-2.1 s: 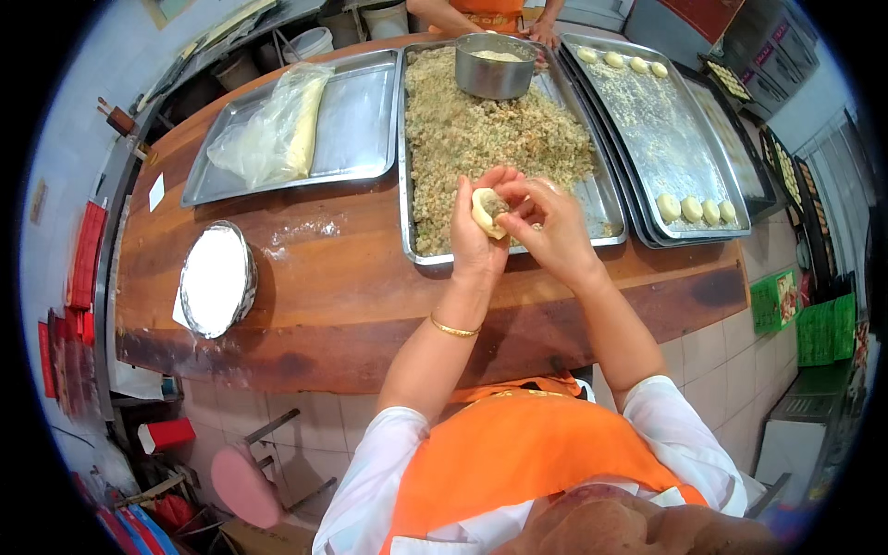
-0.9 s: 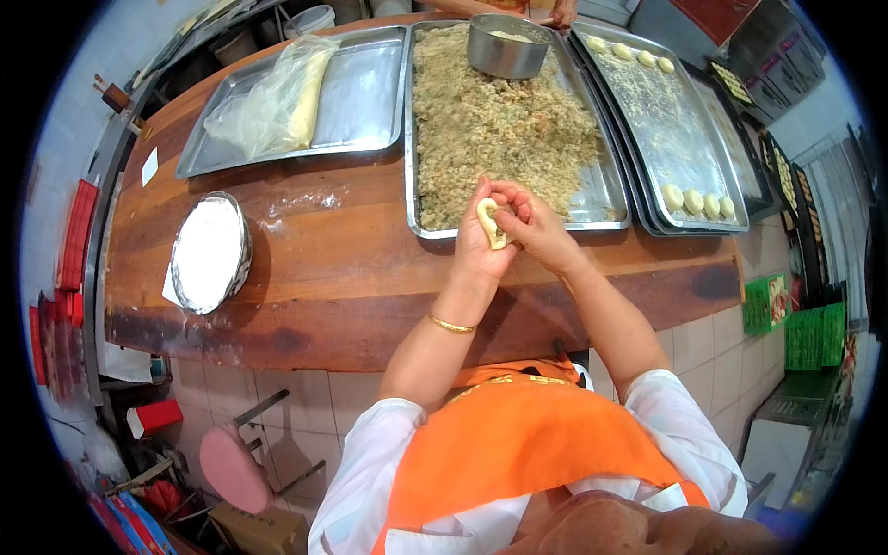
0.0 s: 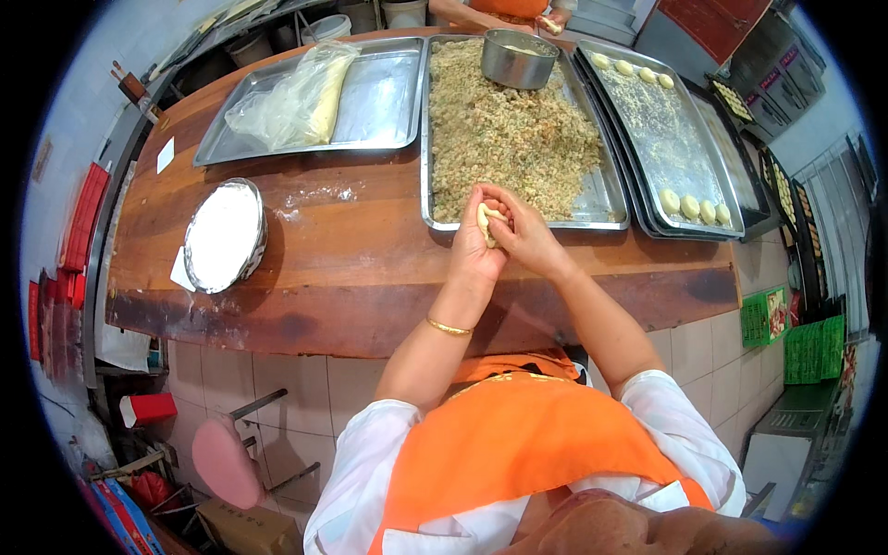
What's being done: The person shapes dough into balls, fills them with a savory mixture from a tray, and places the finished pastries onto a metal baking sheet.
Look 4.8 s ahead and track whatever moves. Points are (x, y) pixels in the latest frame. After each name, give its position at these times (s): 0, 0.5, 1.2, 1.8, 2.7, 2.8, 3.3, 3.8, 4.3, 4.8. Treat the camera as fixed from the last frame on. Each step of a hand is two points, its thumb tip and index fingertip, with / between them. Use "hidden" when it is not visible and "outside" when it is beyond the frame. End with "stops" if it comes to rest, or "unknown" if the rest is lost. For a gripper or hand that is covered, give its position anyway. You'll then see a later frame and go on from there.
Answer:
filled dough ball: (490, 223) (493, 229) (492, 243) (513, 237) (523, 257) (526, 256) (532, 263) (527, 262) stops
left hand: (469, 189)/(484, 196) (469, 203)/(488, 203) (473, 211)/(492, 216) (481, 219)/(514, 210) (496, 233)/(532, 228) (494, 234)/(532, 231) (503, 251)/(539, 234) (508, 256)/(529, 231) (505, 252)/(534, 245) (515, 266)/(523, 246)
right hand: (488, 222)/(480, 189) (490, 236)/(480, 193) (484, 246)/(470, 202) (495, 246)/(496, 211) (509, 248)/(497, 241) (513, 245)/(499, 239) (533, 248)/(502, 245) (538, 245)/(498, 241) (549, 243)/(493, 229) (536, 256)/(492, 218)

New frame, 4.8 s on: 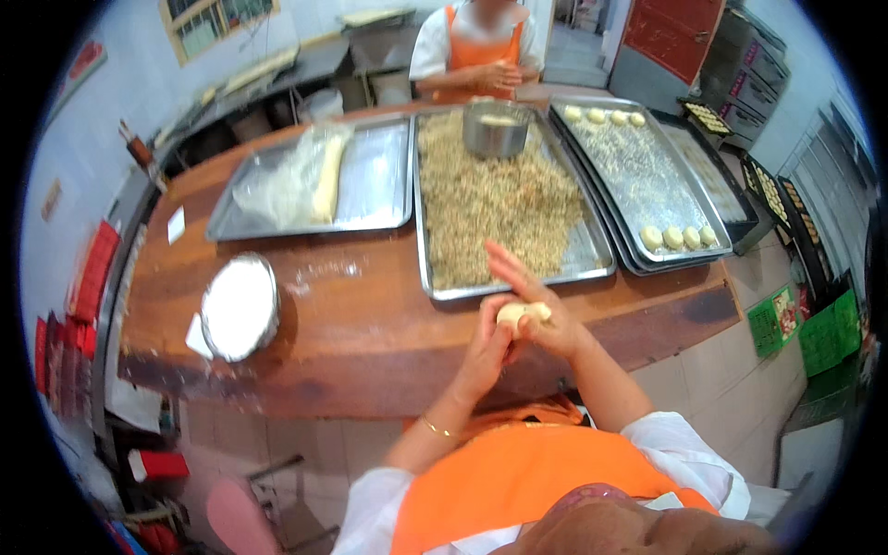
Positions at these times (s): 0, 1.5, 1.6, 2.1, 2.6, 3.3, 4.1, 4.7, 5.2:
filled dough ball: (515, 318) (517, 324) (513, 329) (504, 320) (493, 326) (498, 327) (477, 322) (467, 329) (465, 329)
left hand: (508, 319)/(516, 300) (504, 324)/(508, 309) (510, 331)/(510, 307) (490, 323)/(503, 296) (488, 328)/(495, 298) (489, 323)/(501, 308) (464, 321)/(479, 304) (450, 321)/(469, 309) (444, 315)/(471, 318)
right hand: (523, 307)/(482, 279) (534, 306)/(486, 317) (523, 307)/(480, 322) (516, 294)/(476, 308) (504, 303)/(463, 312) (505, 302)/(466, 319) (499, 312)/(501, 306) (489, 325)/(486, 317) (487, 331)/(485, 322)

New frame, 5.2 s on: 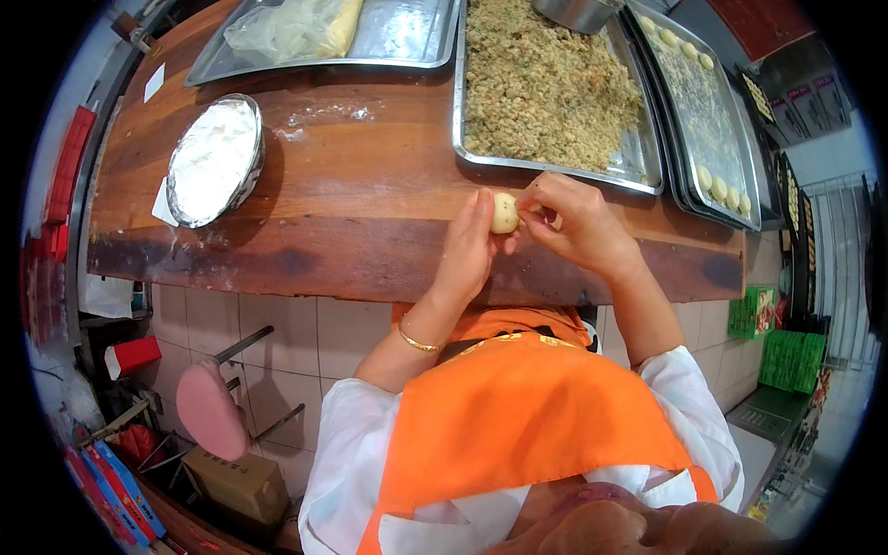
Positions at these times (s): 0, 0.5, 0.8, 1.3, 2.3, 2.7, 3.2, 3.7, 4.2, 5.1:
filled dough ball: (502, 212) (499, 228) (434, 234) (405, 232) (396, 241) (399, 234) (534, 214) (695, 175) (683, 143) (690, 140)
small dough scrap: hidden hidden (498, 214) (482, 223) stops
left hand: (478, 189)/(507, 200) (517, 245)/(514, 210) (457, 248)/(442, 213) (395, 194)/(390, 180) (411, 190)/(387, 155) (413, 231)/(392, 200) (502, 186)/(535, 184) (598, 182)/(599, 175) (530, 193)/(536, 195) (557, 198)/(561, 189)
right hand: (530, 221)/(532, 210) (524, 235)/(526, 223) (497, 225)/(490, 211) (539, 235)/(533, 212) (538, 238)/(533, 225) (541, 245)/(535, 234) (543, 233)/(554, 187) (682, 186)/(696, 159) (678, 152)/(683, 130) (698, 120)/(700, 101)

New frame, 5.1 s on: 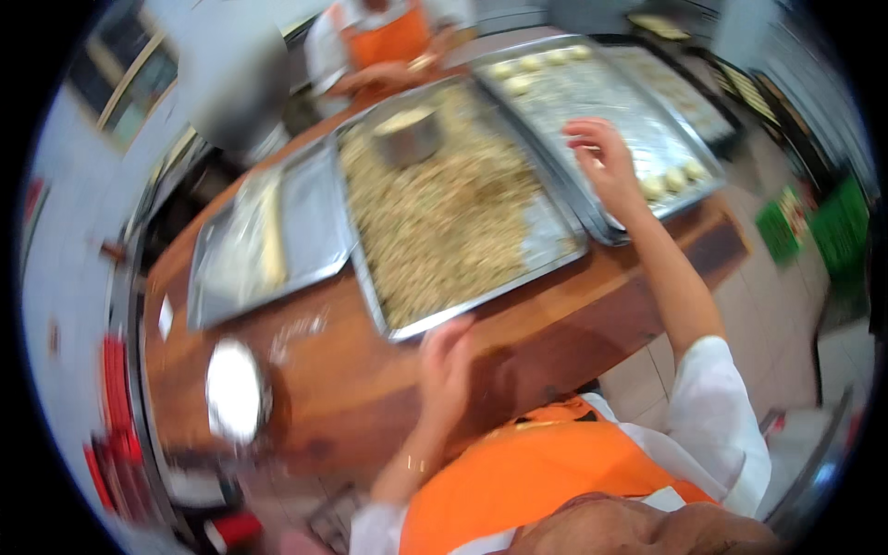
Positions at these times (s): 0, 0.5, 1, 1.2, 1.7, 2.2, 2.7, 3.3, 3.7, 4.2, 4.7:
filled dough ball: (578, 200) (551, 242) stops
clear plastic sheet: (243, 247) (243, 247) (243, 247) (241, 243) (224, 257) (242, 291) stops
long dough log: (272, 229) (272, 229) (272, 229) (272, 229) (272, 229) (272, 229) (235, 190) (303, 356) (383, 410) stops
left hand: (470, 337)/(470, 326) (456, 211)/(433, 185) (294, 263)/(277, 246) (268, 271)/(260, 258) (190, 293)/(183, 290) (292, 258)/(268, 251) (209, 180)/(218, 172) (170, 405)/(187, 367) (309, 413)/(295, 403) (447, 425)/(432, 390) (453, 426)/(450, 395)
right hand: (576, 151)/(565, 131) (504, 186)/(469, 185) (569, 293)/(550, 271) (600, 303)/(585, 284) (597, 290)/(581, 277) (576, 296)/(562, 290) (455, 275)/(435, 246) (437, 368)/(424, 323) (469, 401)/(471, 377) (455, 362)/(445, 352) (506, 324)/(502, 318)

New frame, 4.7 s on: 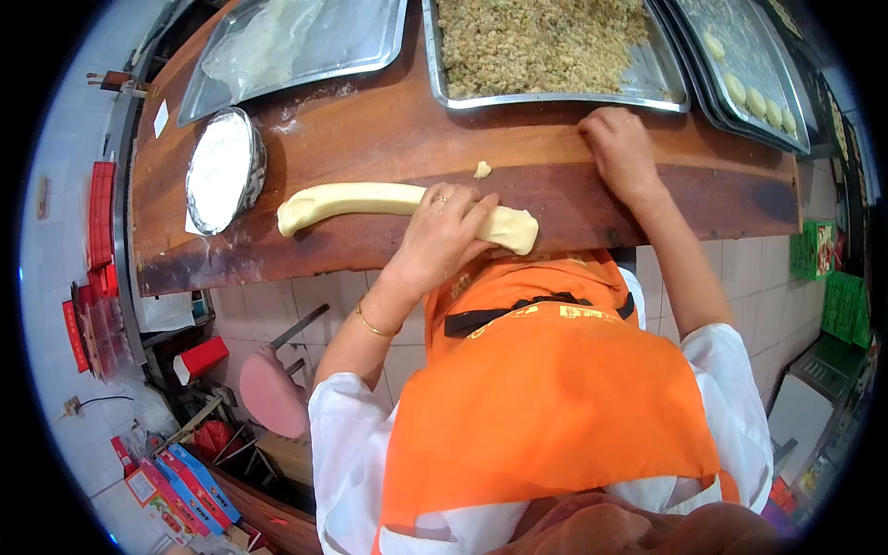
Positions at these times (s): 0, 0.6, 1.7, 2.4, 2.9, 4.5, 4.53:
long dough log: (405, 200) (413, 193) (413, 185) (465, 193) (467, 205) (423, 193) (423, 197)
left hand: (483, 243)/(496, 199) (499, 204)/(488, 175) (409, 174)/(399, 131) (329, 215)/(322, 182) (504, 208)/(493, 162) (299, 211)/(279, 211) (293, 217)/(274, 218)
right hand: (580, 144)/(578, 136) (588, 155)/(587, 147) (621, 165)/(608, 140) (642, 194)/(625, 166) (500, 224)/(491, 161) (580, 197)/(601, 176) (575, 199)/(594, 176)

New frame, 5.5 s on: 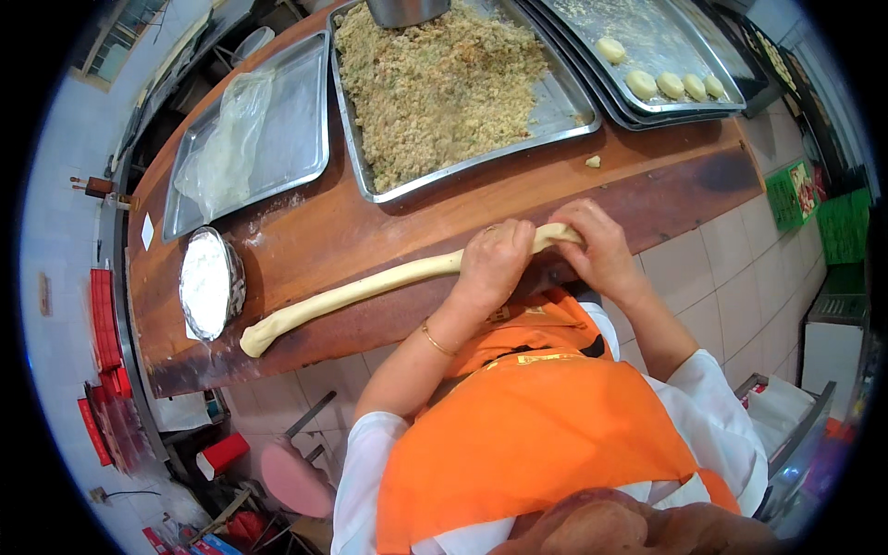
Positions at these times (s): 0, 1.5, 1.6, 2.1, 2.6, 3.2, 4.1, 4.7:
long dough log: (413, 271) (403, 268) (404, 271) (419, 279) (434, 273) (430, 262) (415, 306) (406, 292)
left hand: (528, 247)/(524, 232) (515, 192)/(499, 144) (531, 228)/(521, 179) (557, 252)/(551, 233) (468, 270)/(464, 257) (511, 270)/(506, 228) (414, 310)/(391, 268) (352, 321)/(333, 309)
right hand: (558, 245)/(556, 217) (523, 202)/(525, 149) (540, 232)/(531, 185) (574, 244)/(568, 221) (637, 207)/(632, 203) (591, 231)/(587, 206) (465, 313)/(433, 266) (528, 252)/(526, 229)

